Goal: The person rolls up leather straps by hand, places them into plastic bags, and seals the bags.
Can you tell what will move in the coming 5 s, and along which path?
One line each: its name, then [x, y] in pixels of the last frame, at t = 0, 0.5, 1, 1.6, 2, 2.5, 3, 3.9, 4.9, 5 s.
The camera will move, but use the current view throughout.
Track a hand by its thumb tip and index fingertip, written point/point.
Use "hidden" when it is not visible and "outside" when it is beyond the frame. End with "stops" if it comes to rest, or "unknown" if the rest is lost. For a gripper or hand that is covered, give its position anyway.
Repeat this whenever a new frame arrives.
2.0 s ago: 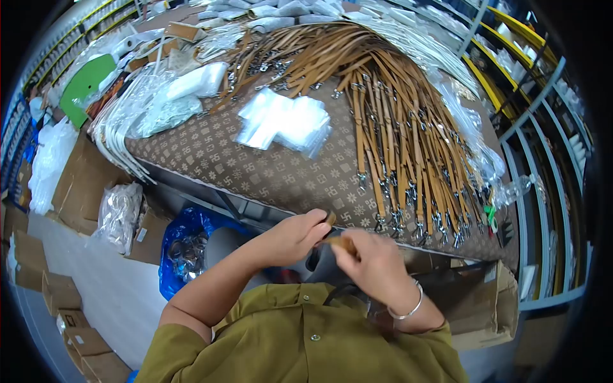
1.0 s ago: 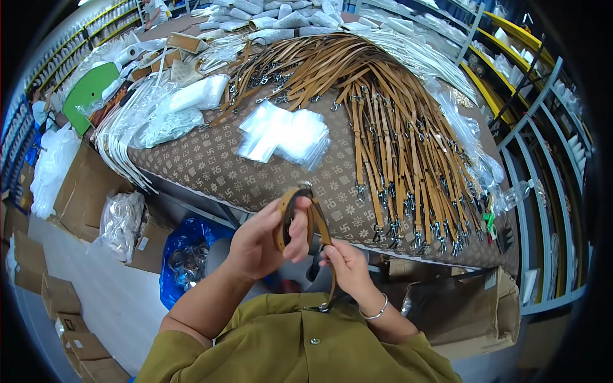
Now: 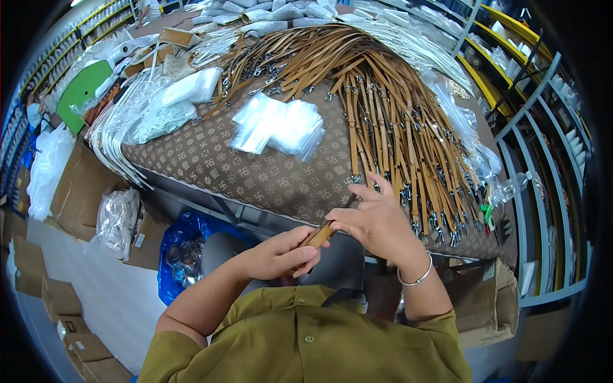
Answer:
tan leather strap with metal clasps: [321, 236] [326, 204] [326, 185] [327, 182] [326, 182] [327, 182] [341, 196] [321, 218] [323, 220] [329, 222]
small clear zip bag: hidden hidden hidden [251, 123] [253, 128] [263, 132] [309, 162] [320, 172] [331, 167] [333, 171]
left hand: [311, 246]/[325, 245] [317, 205]/[331, 200] [309, 192]/[319, 180] [256, 134]/[250, 127] [250, 134]/[245, 131] [269, 145]/[265, 135] [310, 187]/[314, 177] [321, 196]/[318, 196] [327, 166]/[325, 165] [329, 168]/[326, 166]
right hand: [338, 218]/[333, 210] [313, 221]/[339, 174] [316, 198]/[332, 167] [320, 193]/[337, 167] [319, 193]/[336, 167] [320, 192]/[338, 168] [334, 202]/[351, 176] [317, 231]/[328, 193] [322, 233]/[333, 201] [327, 235]/[336, 201]

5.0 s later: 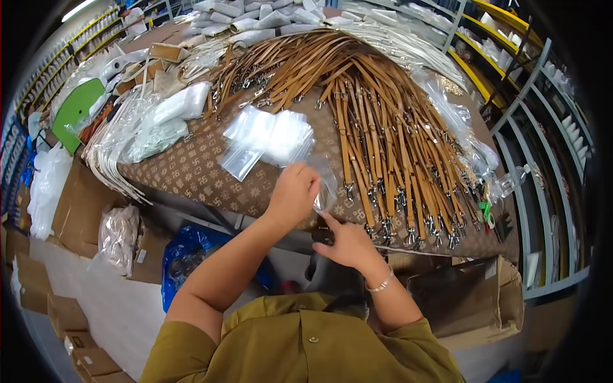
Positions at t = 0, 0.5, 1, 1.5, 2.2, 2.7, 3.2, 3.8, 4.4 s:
tan leather strap with metal clasps: [323, 234] [335, 214] [309, 225] [287, 218] [275, 262] [295, 257] [302, 250] [213, 275] hidden
small clear zip bag: [323, 184] [316, 186] [294, 208] [286, 216] [264, 254] [296, 253] [304, 246] [219, 261] hidden
left hand: [318, 181]/[315, 180] [328, 216]/[324, 215] [299, 213]/[315, 211] [306, 227]/[317, 220] [232, 256]/[217, 230] [287, 250]/[287, 245] [292, 245]/[291, 241] [185, 269]/[179, 268] [145, 364]/[96, 311]
right hand: [321, 247]/[328, 213] [324, 215]/[341, 196] [303, 239]/[313, 209] [313, 243]/[313, 213] [285, 252]/[280, 247] [304, 240]/[301, 237] [313, 235]/[311, 232] [270, 229]/[263, 226] [235, 266]/[228, 113]

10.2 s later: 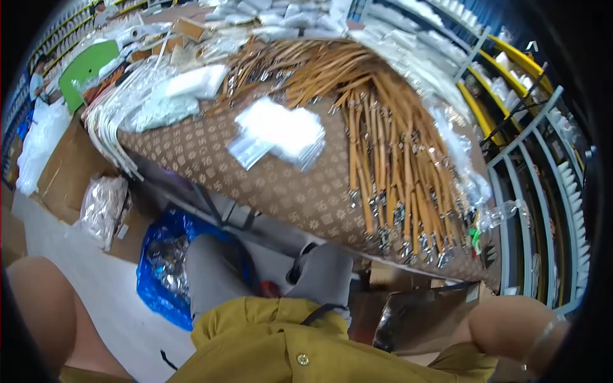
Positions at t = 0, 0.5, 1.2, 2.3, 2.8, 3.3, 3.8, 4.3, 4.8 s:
tan leather strap with metal clasps: [351, 153] [351, 153] [357, 157] [397, 231] [354, 245] [303, 258] [251, 269] [266, 200] [288, 234]
left hand: outside [219, 365]/[237, 281] [306, 243]/[311, 218] [390, 243]/[398, 211] unknown

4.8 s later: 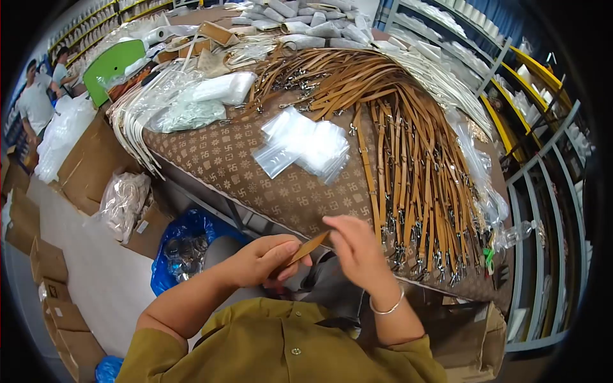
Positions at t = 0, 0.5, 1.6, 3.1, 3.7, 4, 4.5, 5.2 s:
tan leather strap with metal clasps: [308, 247] [300, 252] [315, 243] [302, 270] [309, 297] [293, 240] [271, 209] [324, 254]
left hand: [297, 245]/[309, 266] [294, 251]/[306, 268] [306, 257]/[311, 260] [297, 288]/[281, 281] [290, 308]/[287, 314] [262, 243]/[296, 259] [259, 185]/[280, 174] [321, 270]/[331, 260]
right hand: [333, 239]/[329, 219] [312, 254]/[307, 234] [333, 236]/[332, 221] [305, 284]/[313, 279] [317, 299]/[315, 284] [313, 262]/[314, 243] [302, 286]/[304, 285] [343, 252]/[338, 239]

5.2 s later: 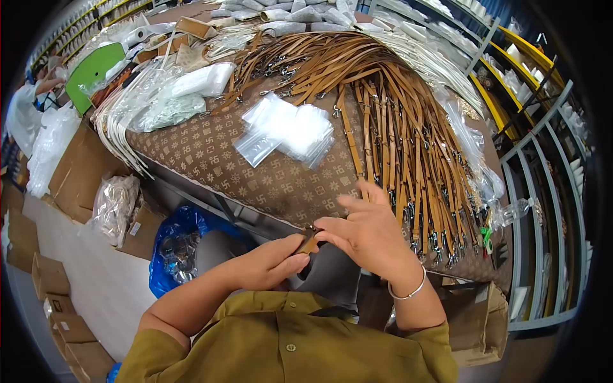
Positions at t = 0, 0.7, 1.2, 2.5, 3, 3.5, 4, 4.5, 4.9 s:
tan leather strap with metal clasps: [307, 242] [318, 187] [320, 193] [319, 190] [302, 216] stops
small clear zip bag: hidden hidden hidden [292, 167] [310, 183] stops
small clear zip bag: [255, 146] [255, 146] [255, 146] [265, 145] [295, 154] stops
left hand: [306, 260]/[316, 249] [307, 191]/[316, 182] [307, 199]/[319, 185] [279, 182]/[281, 177] [298, 197]/[296, 196] stops
right hand: [327, 240]/[321, 225] [312, 211]/[328, 158] [312, 206]/[332, 175] [314, 202]/[334, 175] [296, 231]/[310, 195] stops

